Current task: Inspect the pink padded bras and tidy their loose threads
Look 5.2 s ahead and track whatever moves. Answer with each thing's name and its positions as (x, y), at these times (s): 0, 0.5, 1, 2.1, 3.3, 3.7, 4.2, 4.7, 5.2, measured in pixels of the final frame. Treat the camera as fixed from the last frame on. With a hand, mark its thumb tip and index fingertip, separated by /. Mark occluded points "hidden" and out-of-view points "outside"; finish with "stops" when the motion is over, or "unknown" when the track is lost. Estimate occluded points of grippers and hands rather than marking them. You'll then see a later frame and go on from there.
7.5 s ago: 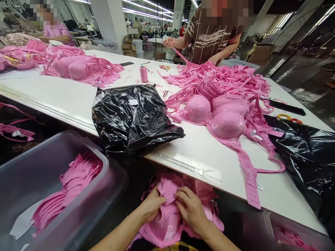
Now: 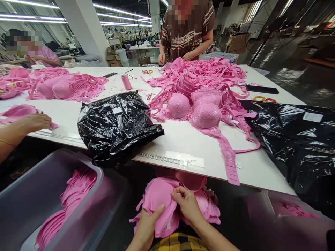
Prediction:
pink padded bra: (175, 206) (175, 206) (175, 208) (175, 210) (175, 217) (176, 222) (178, 221) (178, 207) (179, 206)
right hand: (172, 192)/(173, 197) (173, 193)/(174, 199) (173, 200)/(176, 206) (173, 197)/(174, 204) (171, 202)/(175, 206) (177, 207)/(179, 211) (185, 215)/(191, 225) (179, 222)/(179, 228) (181, 225)/(178, 221)

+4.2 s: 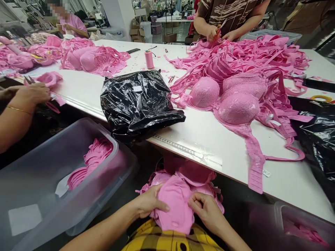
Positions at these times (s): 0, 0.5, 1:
pink padded bra: (181, 204) (183, 192) (184, 191)
left hand: (172, 214)/(177, 187) (173, 189)/(174, 178) (168, 183)/(168, 180)
right hand: (188, 201)/(192, 211) (181, 205)/(180, 210) (184, 208)/(181, 204)

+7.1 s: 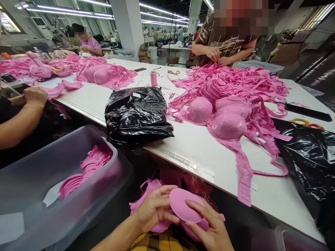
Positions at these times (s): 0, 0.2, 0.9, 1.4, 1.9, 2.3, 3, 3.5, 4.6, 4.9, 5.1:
pink oval bra pad: (186, 205) (185, 204) (182, 213) (182, 219) (183, 218) (182, 214) (187, 213) (193, 216) (194, 191) (196, 189) (197, 188)
left hand: (174, 199)/(178, 190) (178, 203)/(177, 195) (176, 212)/(185, 202) (184, 213)/(184, 207) (185, 213)/(186, 207) (185, 209)/(188, 205) (185, 212)/(189, 211) (186, 218)/(199, 215) (186, 195)/(196, 196) (188, 197)/(197, 193) (189, 198)/(198, 196)
right hand: (187, 219)/(185, 202) (188, 219)/(187, 198) (188, 213)/(182, 202) (192, 228)/(186, 219) (191, 226)/(188, 224) (192, 217)/(193, 221) (190, 214)/(187, 202) (196, 212)/(195, 211) (200, 193)/(192, 190) (196, 193)/(185, 194) (196, 192)/(188, 193)

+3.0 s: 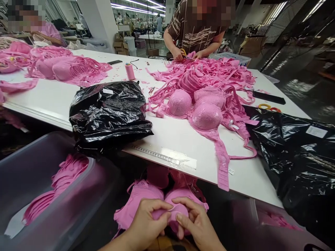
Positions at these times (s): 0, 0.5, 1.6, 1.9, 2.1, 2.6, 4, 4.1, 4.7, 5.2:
pink padded bra: (162, 197) (162, 197) (162, 197) (162, 197) (162, 197) (162, 197) (158, 208) (159, 209) (165, 207) (159, 210)
pink oval bra pad: (172, 213) (178, 216) (177, 190) (179, 187) (180, 186) (176, 194) (171, 198) (172, 199) (211, 196) (203, 205)
left hand: (171, 213)/(175, 210) (170, 221)/(183, 215) (169, 197)/(178, 195) (172, 197)/(180, 192) (173, 198)/(181, 195) (182, 198)/(175, 201) (178, 196)/(176, 198) (177, 197)/(178, 198) (190, 189)/(194, 188) (188, 214)/(193, 216)
right hand: (175, 215)/(172, 202) (181, 210)/(180, 209) (182, 191)/(176, 188) (179, 192)/(169, 194) (179, 190)/(172, 193) (179, 198)/(183, 205) (183, 212)/(171, 197) (184, 213)/(172, 198) (219, 202)/(210, 194) (211, 211)/(201, 207)

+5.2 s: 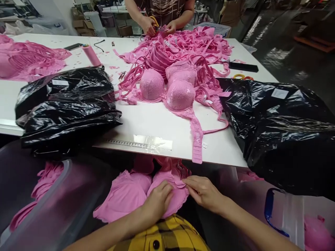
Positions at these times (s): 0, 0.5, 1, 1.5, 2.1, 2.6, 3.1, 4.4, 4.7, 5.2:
pink padded bra: (146, 195) (143, 197) (143, 198) (143, 197) (140, 198) (136, 202) (137, 206) (133, 204) stops
left hand: (170, 193)/(176, 194) (171, 183)/(175, 183) (173, 188)/(177, 188) (165, 192)/(173, 193) (165, 195)/(169, 199) (160, 185)/(157, 183) unknown
right hand: (188, 186)/(180, 185) (190, 182)/(182, 181) (185, 179)/(182, 184) (181, 186)/(181, 186) (175, 196)/(169, 192) (172, 195)/(170, 193) (172, 199)/(170, 203) (167, 193)/(167, 194) (169, 199)/(165, 184) (172, 198)/(166, 200)

